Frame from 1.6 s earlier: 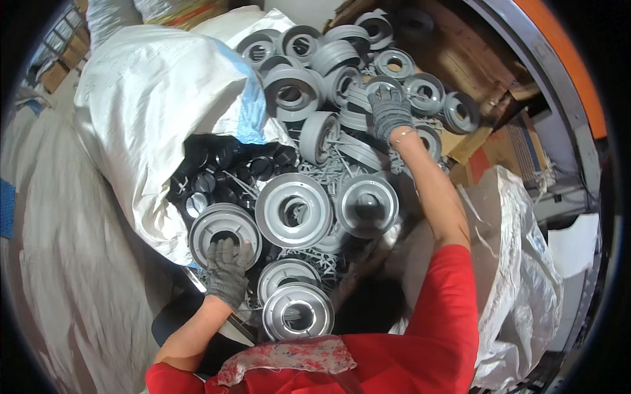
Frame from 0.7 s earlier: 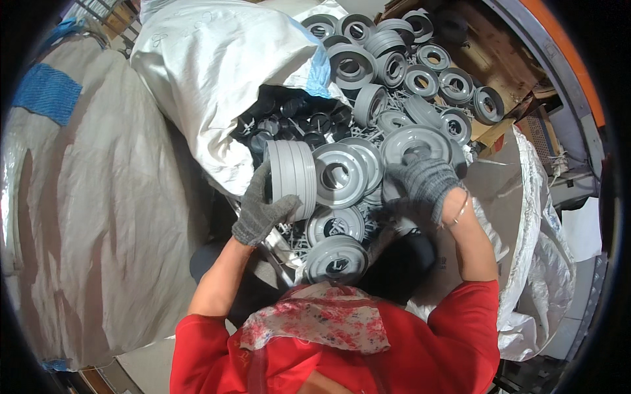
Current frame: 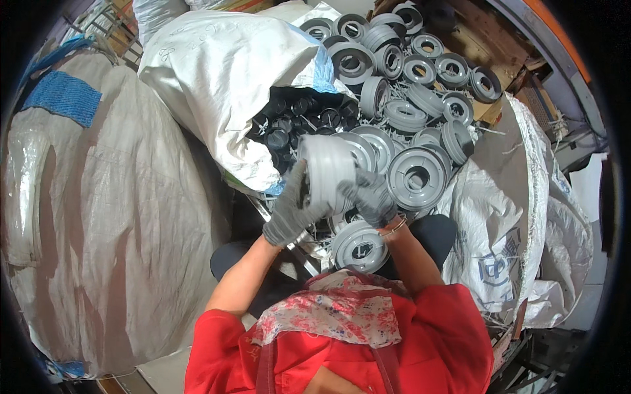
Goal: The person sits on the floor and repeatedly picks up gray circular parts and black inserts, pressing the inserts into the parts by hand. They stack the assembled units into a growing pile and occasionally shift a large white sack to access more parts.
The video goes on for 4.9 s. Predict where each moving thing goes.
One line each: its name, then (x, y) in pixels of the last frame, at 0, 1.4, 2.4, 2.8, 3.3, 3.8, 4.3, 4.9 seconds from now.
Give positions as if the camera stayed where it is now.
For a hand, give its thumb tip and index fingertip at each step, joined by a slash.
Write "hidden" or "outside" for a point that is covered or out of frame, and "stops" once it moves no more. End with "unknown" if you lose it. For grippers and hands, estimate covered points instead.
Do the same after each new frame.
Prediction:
gray circular part: (315, 175) (295, 170) (285, 189) (280, 176) (248, 176) (276, 174) (294, 188) (292, 185)
gray circular part: (340, 174) (324, 169) (312, 184) (347, 156) (401, 111) stops
black round insert: hidden hidden hidden hidden hidden (293, 169) (305, 187) (306, 181)
left hand: (321, 195)/(308, 162) (308, 193)/(287, 161) (279, 173)/(283, 168) (287, 188)/(270, 168) (265, 185)/(248, 172) (276, 184)/(274, 174) (286, 195)/(290, 179) (299, 207)/(292, 184)
right hand: (336, 190)/(333, 180) (328, 175)/(326, 172) (309, 190)/(311, 183) (347, 146)/(350, 144) (302, 143)/(297, 115) (297, 182)/(289, 145) (308, 207)/(293, 174) (303, 201)/(312, 166)

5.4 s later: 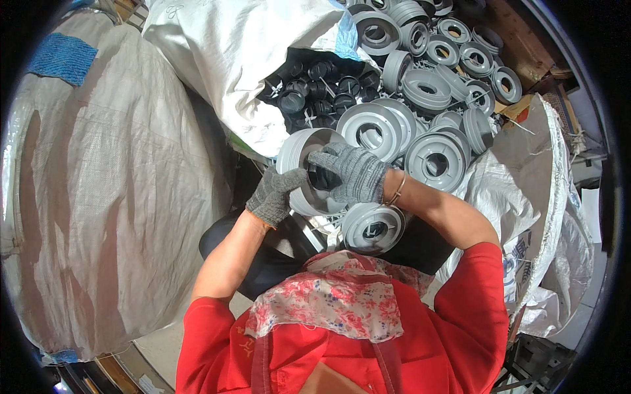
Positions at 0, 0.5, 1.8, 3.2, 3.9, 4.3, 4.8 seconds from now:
gray circular part: (311, 171) (313, 161) (321, 177) (330, 191) stops
gray circular part: (369, 134) (369, 134) (369, 134) (314, 149) (285, 136) (324, 158) (318, 138)
black round insert: (322, 171) (323, 162) (321, 177) hidden (320, 189) stops
black round insert: hidden hidden hidden hidden (298, 132) (321, 160) (342, 148)
left hand: (303, 174)/(310, 154) (307, 177)/(309, 153) (301, 173)/(314, 160) (284, 151)/(288, 137) (284, 148)/(283, 138) (306, 161)/(313, 144) (331, 176)/(317, 137)
right hand: (332, 195)/(310, 160) (322, 183)/(318, 144) (332, 189)/(313, 177) (329, 116)/(329, 109) (298, 149)/(289, 111) (331, 170)/(316, 154) (326, 142)/(325, 133)

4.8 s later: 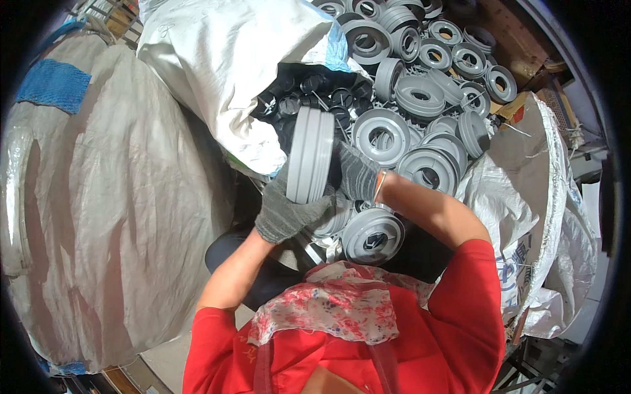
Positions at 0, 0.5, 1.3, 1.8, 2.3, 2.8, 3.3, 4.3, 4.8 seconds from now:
gray circular part: (311, 156) (257, 112) stops
gray circular part: (381, 138) (368, 129) (312, 137) (304, 145) (303, 142) (306, 148) (301, 148) (257, 133) (316, 151)
gray circular part: hidden (370, 134) (334, 145) (329, 144) (335, 142) (336, 144) (332, 144) (381, 96) (381, 96)
black round insert: (335, 164) (257, 111) stops
black round insert: hidden hidden hidden hidden hidden hidden hidden (320, 140) (328, 153)
left hand: (324, 193)/(309, 155) (307, 154)/(282, 134) (319, 152)/(310, 132) (301, 134)/(307, 131) (321, 156)/(306, 134) (314, 151)/(295, 128) (301, 143)/(304, 138) (282, 148)/(264, 135) (309, 161)/(308, 153)
right hand: (319, 158)/(319, 148) (388, 114)/(387, 109) (339, 138)/(336, 131) (332, 164)/(330, 157) (345, 147)/(340, 141) (341, 148)/(340, 151) (330, 144)/(332, 141) (328, 146)/(315, 122) (335, 173)/(321, 129)

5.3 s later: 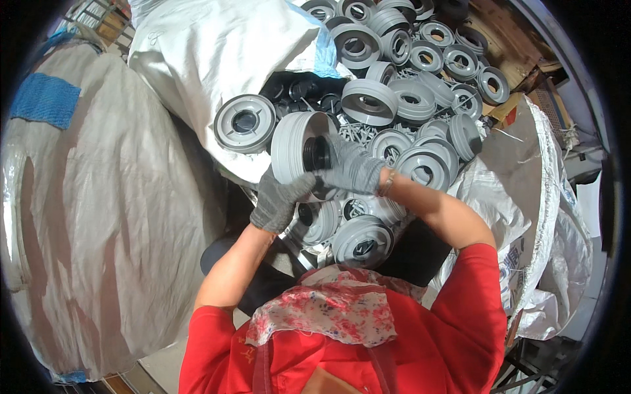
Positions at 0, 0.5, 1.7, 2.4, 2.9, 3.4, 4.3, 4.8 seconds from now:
gray circular part: (412, 100) (412, 100) (412, 100) (412, 100) (412, 100) (412, 100) (286, 133) (265, 121)
gray circular part: (369, 101) (375, 100) (293, 120) (314, 147) (305, 129) (303, 125) (251, 98) (251, 98)
black round insert: (315, 154) (297, 156) hidden hidden hidden hidden hidden (295, 157)
black round insert: hidden hidden (308, 121) (319, 150) (318, 137) (314, 135) (252, 106) (252, 106)
left hand: (311, 179)/(302, 158) (316, 176)/(299, 153) (292, 136)/(296, 137) (299, 144)/(307, 134) (313, 158)/(304, 140) (329, 163)/(308, 138) (276, 128)/(282, 123) (272, 122)/(269, 115)
right hand: (317, 172)/(318, 147) (391, 94)/(396, 78) (316, 134)/(314, 109) (327, 165)/(308, 143) (313, 152)/(327, 113) (319, 144)/(325, 116) (331, 101)/(332, 98) (337, 84)/(336, 79)

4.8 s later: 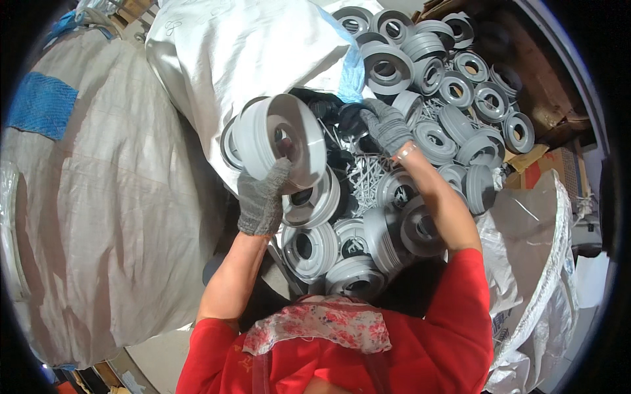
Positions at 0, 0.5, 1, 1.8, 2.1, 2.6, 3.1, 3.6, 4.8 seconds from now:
gray circular part: (280, 144) (327, 175) (326, 179) (308, 133) (258, 85) (251, 93) stops
gray circular part: (407, 108) (407, 108) (407, 108) (407, 108) (412, 114) (329, 146) (284, 157) (322, 193) (309, 171)
black round insert: (353, 119) (337, 179) (341, 184) (276, 105) (255, 82) (249, 88) stops
black round insert: hidden hidden hidden hidden hidden hidden (350, 134) (332, 187) (308, 167)
left hand: (286, 156)/(284, 143) (310, 184)/(313, 183) (324, 201)/(322, 180) (320, 182)/(299, 130) (281, 144)/(264, 112) (292, 150)/(300, 136) (291, 167)/(283, 151) (311, 199)/(312, 194) (322, 214)/(318, 174)
right hand: (365, 113)/(365, 106) (339, 203)/(335, 147) (336, 203)/(335, 154) (352, 151)/(357, 123) (396, 103)/(416, 95) (365, 107)/(356, 111) (347, 133)/(351, 129) (332, 209)/(334, 162) (414, 135)/(431, 126)

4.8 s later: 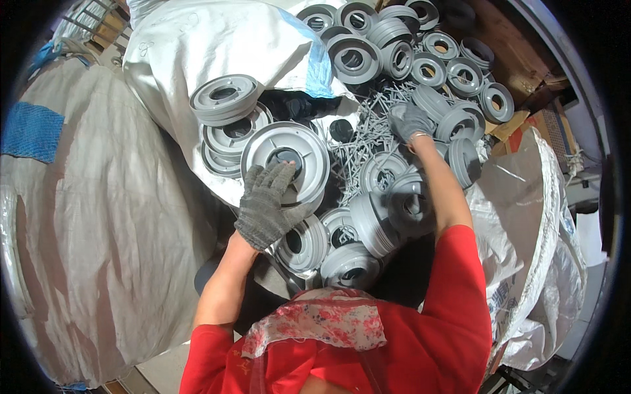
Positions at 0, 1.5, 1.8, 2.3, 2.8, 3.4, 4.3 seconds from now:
gray circular part: (408, 121) (291, 163) (300, 170) (316, 194) (312, 187) (309, 187) (318, 187)
black round insert: hidden (303, 153) (318, 169) (326, 198) (328, 183) (325, 187) (338, 193)
left hand: (305, 205)/(296, 167) (286, 173)/(288, 166) (300, 194)/(299, 178) (302, 208)/(305, 189) (313, 208)/(311, 182) (311, 217)/(306, 182) (327, 235)/(318, 195)
right hand: (391, 119)/(407, 109) (308, 182)/(309, 137) (318, 191)/(319, 135) (331, 211)/(315, 190) (324, 205)/(323, 162) (328, 207)/(329, 156) (329, 206)/(338, 170)

